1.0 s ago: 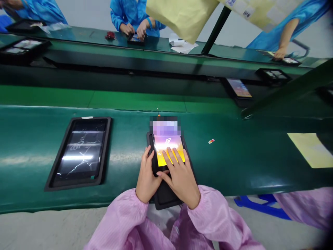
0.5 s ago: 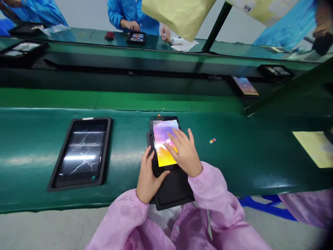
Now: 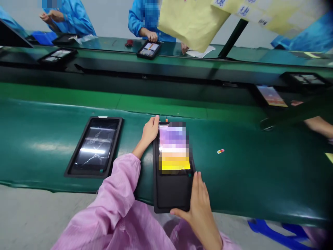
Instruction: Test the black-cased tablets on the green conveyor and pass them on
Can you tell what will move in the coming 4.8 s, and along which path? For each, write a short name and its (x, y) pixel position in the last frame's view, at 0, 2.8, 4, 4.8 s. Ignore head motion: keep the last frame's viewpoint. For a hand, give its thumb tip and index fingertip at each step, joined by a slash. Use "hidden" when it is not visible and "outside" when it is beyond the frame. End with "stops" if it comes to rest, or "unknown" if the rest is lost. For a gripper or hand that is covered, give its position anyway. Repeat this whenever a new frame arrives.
black tablet with colorful screen: (174, 148) (167, 139) (165, 141) (164, 141)
small orange test card: (167, 120) (165, 112) (157, 122) (157, 124)
left hand: (156, 116)/(159, 119) (150, 108)/(152, 119) (153, 116)/(149, 133) (154, 114)/(148, 132)
right hand: (171, 203)/(199, 172) (175, 116)/(171, 111) (164, 119)/(165, 123) (163, 120)/(162, 123)

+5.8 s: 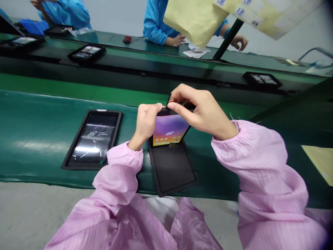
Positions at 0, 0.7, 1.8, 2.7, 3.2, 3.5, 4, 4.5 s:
black tablet with colorful screen: (170, 128) (162, 129) (171, 141) (171, 141) (171, 141) (170, 141) (169, 139) (157, 132)
small orange test card: (167, 106) (197, 138) (198, 141) stops
left hand: (159, 100)/(156, 115) (141, 98)/(155, 106) (153, 112)/(169, 116) (153, 112)/(167, 117) (153, 112)/(167, 115) (153, 112)/(168, 115) (149, 112)/(165, 114) (129, 131)/(148, 115)
right hand: (169, 106)/(171, 108) (203, 135)/(200, 136) (182, 156)/(188, 142) (158, 164)/(164, 146) (159, 168)/(164, 150) (160, 171)/(164, 152) (180, 160)/(186, 142) (141, 150)/(161, 126)

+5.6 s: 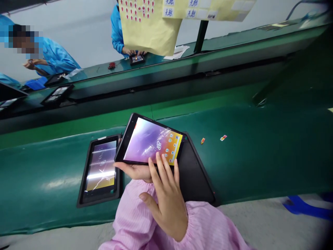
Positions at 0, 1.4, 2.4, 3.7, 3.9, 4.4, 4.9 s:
black tablet with colorful screen: (151, 142) (178, 175) (184, 103) stops
black tablet tray: (185, 171) (185, 181) (185, 107) stops
black tablet with colorful screen: (101, 167) (101, 167) (111, 164) (175, 172) (180, 170) (176, 158) (179, 157)
black tablet tray: (100, 171) (100, 171) (107, 170) (177, 176) (178, 179) stops
left hand: (115, 162)/(117, 131) (153, 141)/(165, 143) (78, 164)/(86, 159) (161, 135)/(160, 145) (165, 134)/(165, 145) (149, 132)/(162, 132) (180, 142)/(181, 143)
right hand: (140, 192)/(150, 159) (198, 205)/(213, 164) (159, 116)/(174, 98) (196, 162)/(190, 151) (201, 155)/(196, 146) (203, 139)/(204, 142) (207, 134)/(211, 136)

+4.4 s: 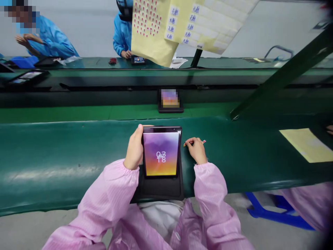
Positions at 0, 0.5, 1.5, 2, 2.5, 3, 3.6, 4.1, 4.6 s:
black tablet with colorful screen: (161, 153) (163, 152) (157, 153) (155, 154) (154, 151) (161, 145) (161, 143) (160, 143) (157, 142)
small orange test card: (185, 144) (188, 140) (152, 138) (151, 139) (150, 137) (156, 121) (153, 116) (150, 116) (143, 116)
left hand: (142, 125)/(152, 128) (165, 133)/(166, 135) (147, 134)/(149, 134) (145, 133)/(148, 134) (145, 131)/(147, 132) (134, 121)/(155, 124) (142, 126)/(159, 128) (140, 126)/(157, 126) (135, 127)/(151, 126)
right hand: (186, 141)/(187, 143) (189, 136)/(192, 138) (155, 138)/(156, 142) (152, 140)/(154, 144) (152, 138)/(155, 144) (188, 132)/(178, 122) (180, 154)/(178, 140) (176, 132)/(171, 119) (179, 169)/(185, 154)

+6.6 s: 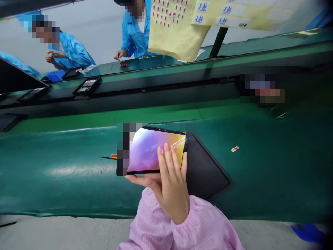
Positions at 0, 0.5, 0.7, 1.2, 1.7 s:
small orange test card: hidden hidden hidden (140, 130) (153, 127)
right hand: (147, 176)/(160, 148) (140, 196)/(155, 163) (149, 195)/(157, 165) (214, 162)/(210, 142) (165, 175)/(165, 150)

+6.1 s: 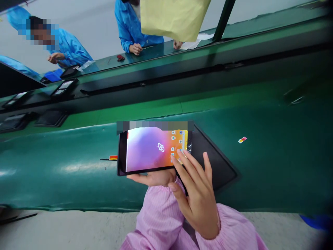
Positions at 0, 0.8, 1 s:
black tablet with colorful screen: (155, 149) (172, 146) (191, 153)
small orange test card: (113, 158) (141, 125) (174, 119)
left hand: (132, 168)/(126, 151) (137, 150)/(144, 131) (158, 139)/(177, 138)
right hand: (173, 180)/(172, 157) (194, 154)/(187, 137) (190, 116)/(184, 115)

